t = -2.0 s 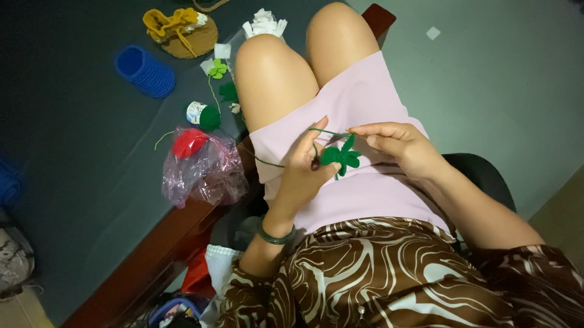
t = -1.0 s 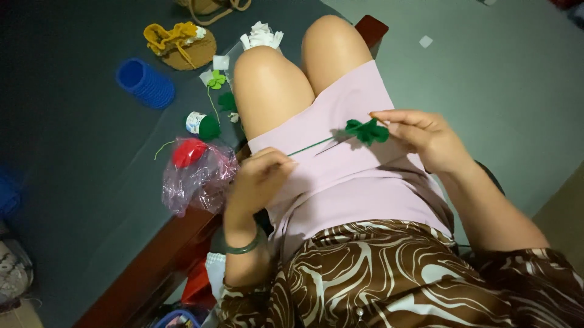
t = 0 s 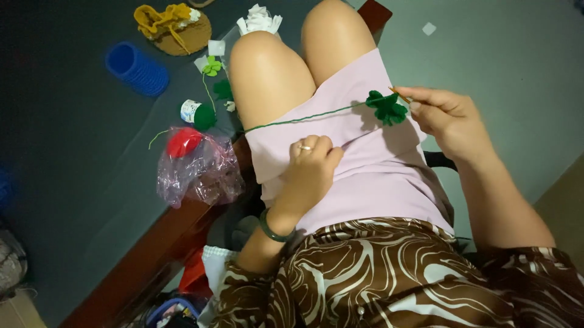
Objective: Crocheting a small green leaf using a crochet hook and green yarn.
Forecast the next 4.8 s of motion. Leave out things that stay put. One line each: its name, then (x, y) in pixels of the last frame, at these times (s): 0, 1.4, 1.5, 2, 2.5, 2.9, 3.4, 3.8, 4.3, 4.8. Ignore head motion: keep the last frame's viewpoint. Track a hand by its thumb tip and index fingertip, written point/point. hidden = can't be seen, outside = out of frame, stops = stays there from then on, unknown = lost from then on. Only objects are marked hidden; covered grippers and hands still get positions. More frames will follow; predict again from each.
dark green crocheted leaf: (387, 108) (380, 105) (378, 104) (357, 132) (356, 130) (352, 137) (348, 140) (328, 150) (331, 152) (349, 196)
gold crochet hook: (400, 95) (395, 98) (393, 99) (369, 119) (367, 123) (363, 126) (359, 130) (341, 140) (341, 134) (335, 154)
left hand: (328, 154)/(331, 164) (307, 104)/(314, 103) (309, 96)/(313, 98) (348, 200)/(343, 202) (327, 171)/(336, 167) (323, 170)/(322, 173) (323, 174)/(322, 170) (292, 169)/(294, 169) (169, 112)/(166, 121) (205, 132)/(200, 136)
right hand: (413, 105)/(399, 93) (407, 108)/(395, 95) (404, 111)/(394, 97) (384, 132)/(371, 115) (380, 133)/(366, 118) (375, 133)/(361, 118) (372, 136)/(356, 121) (358, 148)/(339, 137) (352, 136)/(343, 137) (377, 198)/(361, 184)

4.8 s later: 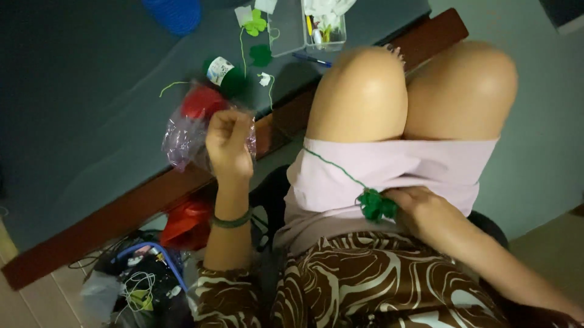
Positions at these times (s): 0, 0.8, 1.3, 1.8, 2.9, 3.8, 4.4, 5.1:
dark green crocheted leaf: (376, 205) (397, 222) stops
gold crochet hook: (376, 161) (375, 222) (375, 222) (375, 222) hidden hidden hidden hidden
short light green yarn strand: (271, 94) (271, 94) (274, 102) (284, 88) (365, 152) (368, 175) (355, 176) (365, 165)
small metal needle: hidden hidden hidden hidden hidden (380, 163) (367, 163) hidden
left hand: (246, 117)/(241, 120) (344, 129)/(346, 129) (282, 110)/(269, 111) (277, 75)/(271, 75) (357, 138)/(349, 114) (359, 164)/(362, 168) (349, 149)/(348, 162) (361, 167)/(364, 160)
right hand: (401, 212)/(387, 195) (403, 145)/(397, 141) (472, 141)/(473, 135) (444, 132)/(436, 131) (378, 161)/(374, 159) (383, 161)/(380, 161) (380, 167)/(372, 164) (381, 170)/(366, 153)

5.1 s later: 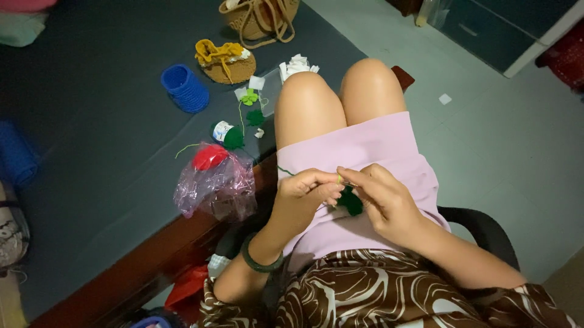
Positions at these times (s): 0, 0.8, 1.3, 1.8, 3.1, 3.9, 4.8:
short light green yarn strand: (339, 181) (346, 185) (341, 179) hidden (331, 188) (332, 192) hidden
small metal needle: hidden hidden hidden (348, 173) (341, 171) (342, 174) (339, 181)
left hand: (338, 186)/(341, 180) (343, 193)/(346, 187) (343, 185)/(337, 156) (338, 171)/(338, 170) (336, 175)/(333, 174) (335, 175)/(337, 174) (334, 175)/(335, 179)
right hand: (357, 188)/(342, 172) (366, 182)/(346, 177) (365, 183)/(344, 178) (351, 177)/(352, 163) (348, 181)/(344, 179) (349, 183)/(345, 184) (346, 186)/(342, 185)

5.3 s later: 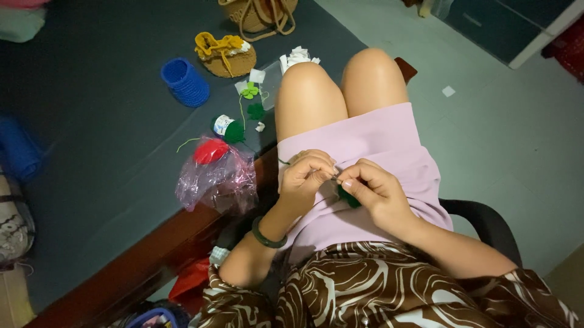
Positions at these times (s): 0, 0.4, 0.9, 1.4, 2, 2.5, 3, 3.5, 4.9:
short light green yarn strand: hidden hidden hidden hidden hidden (333, 181) (339, 179) (345, 178) (343, 172)
left hand: (333, 170)/(333, 175) (334, 169)/(333, 175) (334, 168)/(334, 175) (335, 170)/(334, 175) (333, 175)/(333, 178) (337, 174)/(336, 175) (331, 169)/(343, 169) (332, 173)/(348, 166) (327, 172)/(326, 167)
right hand: (343, 181)/(338, 184) (346, 180)/(341, 182) (344, 181)/(340, 184) (345, 180)/(339, 183) (341, 186)/(337, 186) (348, 181)/(342, 184) (353, 177)/(347, 181) (358, 173)/(352, 178) (352, 176)/(346, 177)

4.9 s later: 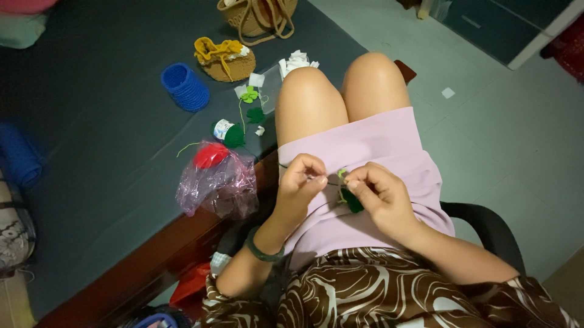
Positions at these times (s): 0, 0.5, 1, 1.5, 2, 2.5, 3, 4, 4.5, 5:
left hand: (325, 177)/(325, 172) (333, 179)/(335, 179) (332, 180)/(335, 179) (330, 182)/(332, 181) (324, 181)/(329, 181) (326, 179)/(330, 181) (328, 177)/(331, 180) (323, 182)/(326, 188) (325, 177)/(327, 181) (340, 178)/(346, 177)
right hand: (350, 181)/(345, 182) (351, 181)/(346, 177) (349, 182)/(346, 180) (351, 185)/(343, 183) (344, 191)/(341, 187) (339, 187)/(336, 184) (341, 184)/(338, 181) (341, 188)/(337, 185) (356, 171)/(353, 168) (353, 178)/(355, 181)

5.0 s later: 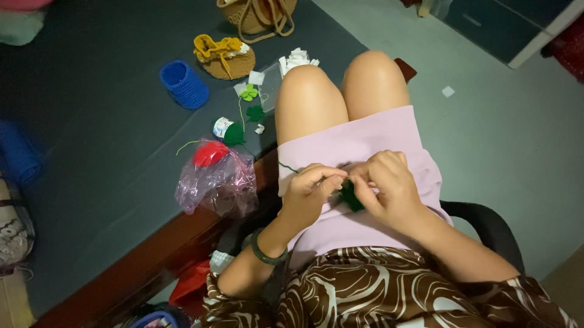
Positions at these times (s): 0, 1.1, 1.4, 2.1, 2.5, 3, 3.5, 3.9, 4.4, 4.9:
dark green crocheted leaf: (351, 196) (351, 196) (351, 196) (347, 186) (346, 163) (341, 167) (328, 181) (331, 185) (327, 187) (319, 186)
gold crochet hook: hidden (368, 183) (368, 183) (355, 179) (356, 165) (351, 169) (345, 176) (345, 176) (343, 176) (334, 173)
left hand: (340, 177)/(346, 175) (335, 178)/(340, 180) (329, 196)/(340, 185) (335, 176)/(338, 178) (322, 179)/(328, 179) (351, 190)/(329, 140) (335, 178)/(339, 171) (344, 183)/(337, 184) (340, 184)/(337, 184) (332, 172)/(332, 175)
right hand: (353, 177)/(355, 179) (462, 126)/(465, 132) (429, 152)/(423, 150) (360, 185)/(363, 191) (362, 179)/(360, 183) (362, 175)/(361, 173) (354, 180)/(351, 191) (347, 184)/(351, 195) (342, 185)/(348, 198) (356, 185)/(352, 184)

